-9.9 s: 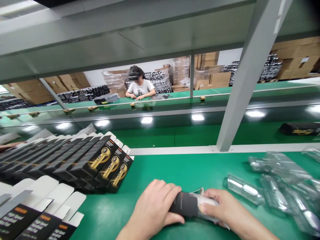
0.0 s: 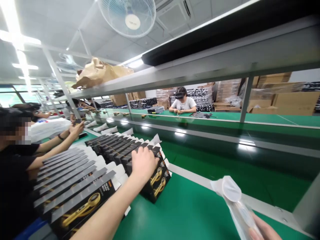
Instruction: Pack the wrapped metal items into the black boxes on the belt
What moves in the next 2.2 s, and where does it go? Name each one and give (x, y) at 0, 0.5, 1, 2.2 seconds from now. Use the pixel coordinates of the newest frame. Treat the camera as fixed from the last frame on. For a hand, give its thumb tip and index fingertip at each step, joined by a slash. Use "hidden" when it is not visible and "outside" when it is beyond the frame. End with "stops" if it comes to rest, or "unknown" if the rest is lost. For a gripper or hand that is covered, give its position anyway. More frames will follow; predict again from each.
black and gold box: (149, 156) (204, 189) (223, 235) (223, 163)
white wrapped metal item: hidden hidden outside (243, 173)
left hand: (158, 157)/(151, 156) (197, 204)/(196, 178) outside/(215, 218) (203, 204)/(209, 197)

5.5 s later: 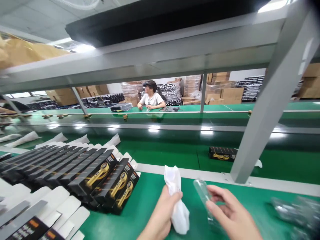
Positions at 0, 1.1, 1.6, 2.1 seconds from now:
black and gold box: (114, 183) (114, 183) (127, 177) (173, 214)
white wrapped metal item: (176, 199) (183, 198) (198, 194) (212, 219)
clear plastic cover: (205, 199) hidden (203, 192) (219, 215)
left hand: (180, 196)/(179, 186) (191, 217)/(186, 190) (128, 184)/(132, 167) outside/(170, 203)

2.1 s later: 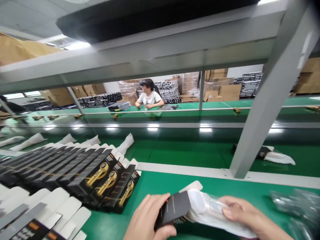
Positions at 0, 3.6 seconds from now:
black and gold box: (174, 209) (217, 153)
left hand: (177, 237)/(170, 199) (182, 192)/(181, 184)

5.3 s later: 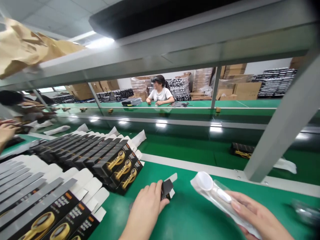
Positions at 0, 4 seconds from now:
black and gold box: (166, 189) (186, 216)
white wrapped metal item: (220, 199) (209, 216)
clear plastic cover: (225, 196) (208, 204)
left hand: (164, 202)/(162, 184) (181, 233)/(182, 203)
right hand: (229, 196)/(221, 194) (220, 224)/(209, 218)

